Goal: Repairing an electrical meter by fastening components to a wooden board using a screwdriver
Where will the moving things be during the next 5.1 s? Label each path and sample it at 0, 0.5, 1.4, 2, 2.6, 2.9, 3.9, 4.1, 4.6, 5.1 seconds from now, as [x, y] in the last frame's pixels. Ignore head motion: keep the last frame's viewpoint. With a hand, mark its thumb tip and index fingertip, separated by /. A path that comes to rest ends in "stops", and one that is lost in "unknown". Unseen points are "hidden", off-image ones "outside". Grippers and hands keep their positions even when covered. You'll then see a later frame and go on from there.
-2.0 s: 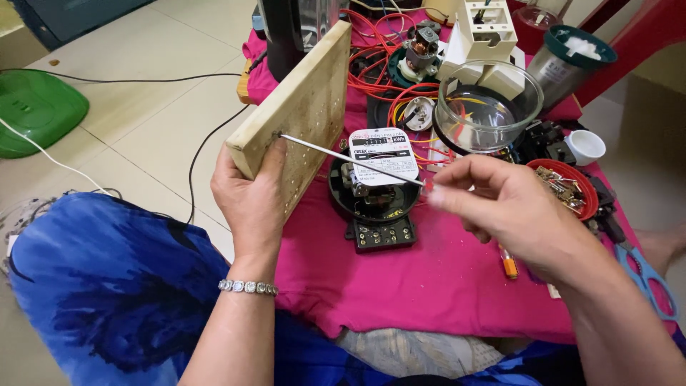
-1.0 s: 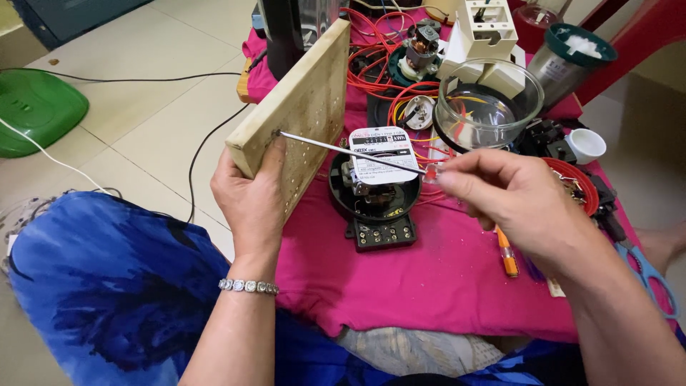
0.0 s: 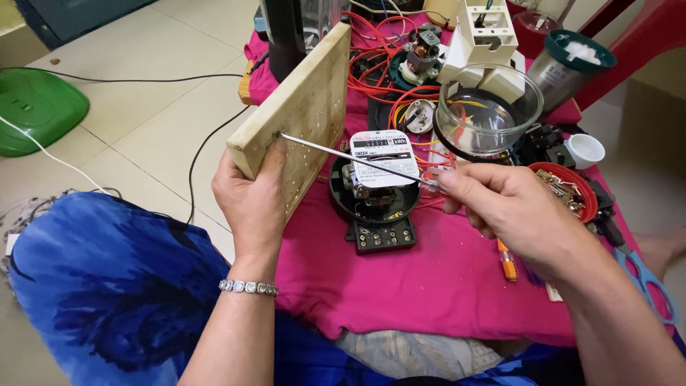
wooden board: [301, 117] [301, 118] [299, 116] [302, 117] [302, 116] [280, 123] [302, 124] stops
long red-handled screwdriver: [403, 175] [401, 176] [399, 178] [400, 184] [397, 189] [411, 181] [396, 183] stops
short dark screw: [278, 134] [277, 135] [276, 132] [279, 133] [278, 134] [247, 122] [271, 130] stops
left hand: [278, 147]/[267, 140] [278, 149]/[267, 140] [278, 147]/[266, 137] [280, 148]/[269, 139] [280, 147]/[267, 137] [252, 136]/[241, 137] [272, 144]/[258, 139] stops
right hand: [448, 181]/[443, 206] [447, 176]/[445, 212] [442, 180]/[440, 208] [436, 188]/[423, 208] [430, 196]/[410, 199] [439, 193]/[424, 191] [430, 192]/[411, 189] [433, 192]/[414, 188] stops

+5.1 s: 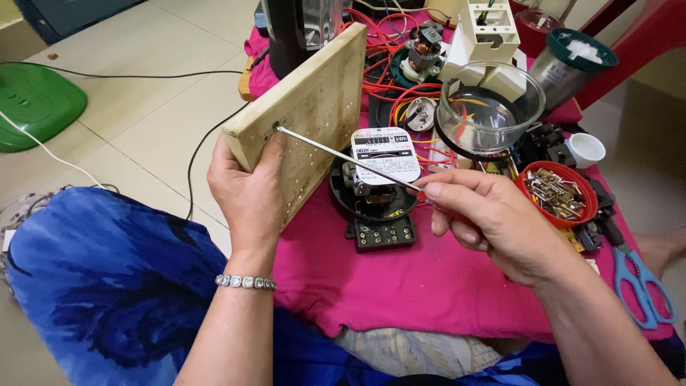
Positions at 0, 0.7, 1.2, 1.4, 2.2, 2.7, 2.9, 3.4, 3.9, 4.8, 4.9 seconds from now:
long red-handled screwdriver: [400, 181] [406, 180] [411, 169] [408, 177] [404, 188] stops
right hand: [438, 189]/[418, 190] [446, 180]/[428, 202] [449, 189]/[436, 177] [450, 183]/[432, 190] [448, 187]/[421, 211] [446, 184]/[420, 208] [444, 185]/[418, 209] [443, 185]/[414, 210] [443, 185]/[415, 209] [445, 182]/[427, 203] [444, 182]/[422, 201]

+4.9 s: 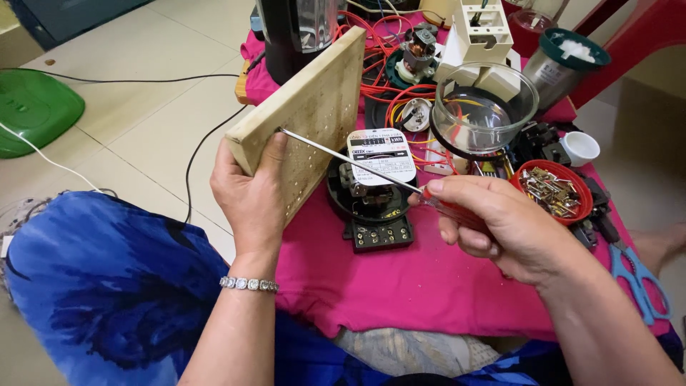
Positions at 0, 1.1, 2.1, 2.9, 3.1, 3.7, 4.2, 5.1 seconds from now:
wooden board: [305, 118] [307, 118] [308, 122] [302, 123] [309, 123] [317, 122] [320, 120] [343, 112]
long red-handled screwdriver: [401, 183] [406, 186] [405, 179] [399, 184] [407, 181] [414, 187] [418, 188] [414, 212]
left hand: [279, 139]/[264, 139] [284, 138]/[264, 143] [279, 137]/[267, 140] [271, 133]/[268, 138] [276, 136]/[270, 141] [285, 138]/[281, 147] [290, 139]/[283, 151] [324, 151]/[316, 137]
right hand: [441, 181]/[419, 201] [445, 178]/[412, 218] [440, 192]/[418, 185] [437, 178]/[409, 188] [439, 204]/[421, 182] [458, 184]/[428, 201] [453, 213]/[437, 195] [437, 218]/[414, 236]

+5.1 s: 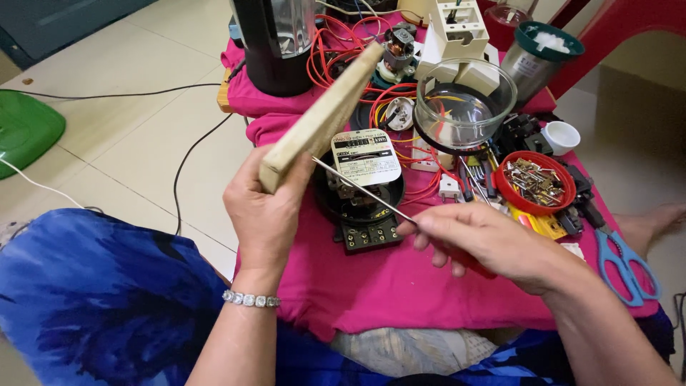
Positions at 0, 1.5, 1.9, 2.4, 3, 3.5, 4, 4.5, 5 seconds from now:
wooden board: [322, 120] [330, 120] [328, 122] [320, 117] [327, 117] [328, 117] [326, 115] [320, 119] [273, 128]
long red-handled screwdriver: [401, 214] [409, 217] [408, 219] [411, 217] [368, 178] [370, 172] [366, 171] [386, 173] [374, 235]
short dark screw: hidden [332, 162] [332, 163] [328, 160] [324, 156] [323, 156] [321, 158] [314, 221] [310, 269]
left hand: [306, 160]/[297, 147] [321, 164]/[312, 159] [322, 167]/[311, 158] [309, 159]/[302, 154] [319, 166]/[311, 153] [316, 171]/[310, 155] [316, 170]/[310, 153] [313, 165]/[303, 158] [251, 147]/[243, 146]
right hand: [424, 220]/[402, 238] [402, 216]/[393, 224] [397, 216]/[391, 221] [397, 213]/[380, 210] [331, 150]/[332, 167] [328, 143]/[333, 162] [327, 157]/[334, 164] [347, 156]/[350, 159] [356, 251]/[352, 245]

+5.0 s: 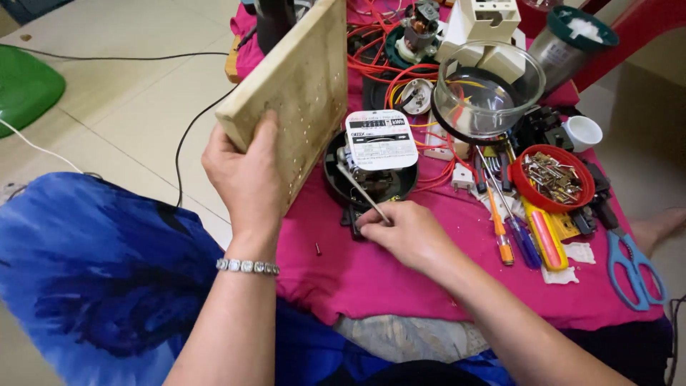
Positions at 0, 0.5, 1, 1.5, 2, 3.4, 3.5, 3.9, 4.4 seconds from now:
long red-handled screwdriver: [386, 220] [343, 248] [475, 219] [608, 190] [590, 172] [583, 177] [589, 177] [577, 178] [589, 187]
left hand: [270, 117]/[262, 115] [258, 100]/[257, 111] [279, 109]/[266, 111] stops
right hand: [367, 234]/[363, 229] [319, 253]/[332, 247] [408, 227]/[402, 219] [569, 173]/[569, 175] [559, 187]/[567, 187] [553, 187]/[548, 182] [562, 188]/[553, 181] [542, 186]/[544, 184] [551, 173]/[559, 186]

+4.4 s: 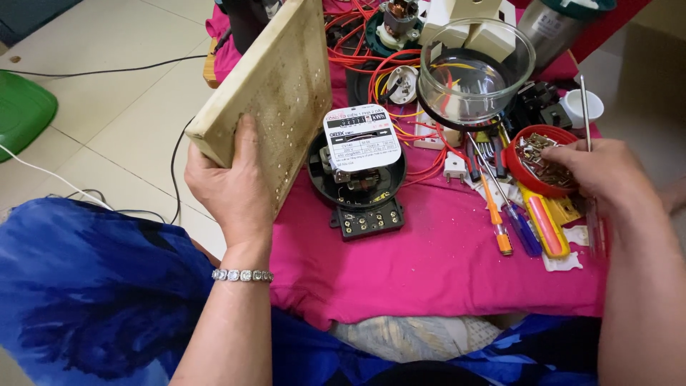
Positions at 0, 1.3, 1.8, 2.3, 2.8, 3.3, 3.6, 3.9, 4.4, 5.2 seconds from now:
wooden board: [272, 101] [269, 97] [270, 98] [270, 96] [265, 93] [266, 86] stops
long red-handled screwdriver: [591, 164] [610, 167] [605, 172] [590, 161] [354, 123] [316, 111] [321, 111] [318, 110] [315, 108] [311, 107]
long silver screw: hidden [561, 149] [556, 150] [536, 140] [289, 127] [249, 114] stops
left hand: [246, 119]/[235, 123] [240, 120]/[231, 122] [243, 118]/[232, 121] [230, 120]/[237, 125] [216, 127]/[238, 133] [221, 127]/[243, 142] [223, 126]/[243, 135] [224, 119]/[242, 147] [221, 117]/[239, 143] [247, 114]/[244, 135]
right hand: [550, 153]/[559, 166] [576, 145]/[570, 139] [571, 145]/[561, 145] [554, 141]/[542, 145] [303, 133]/[303, 128] [266, 121]/[262, 115] [271, 119]/[269, 114] [262, 123]/[264, 109] [265, 126]/[261, 111] [262, 117]/[265, 110]

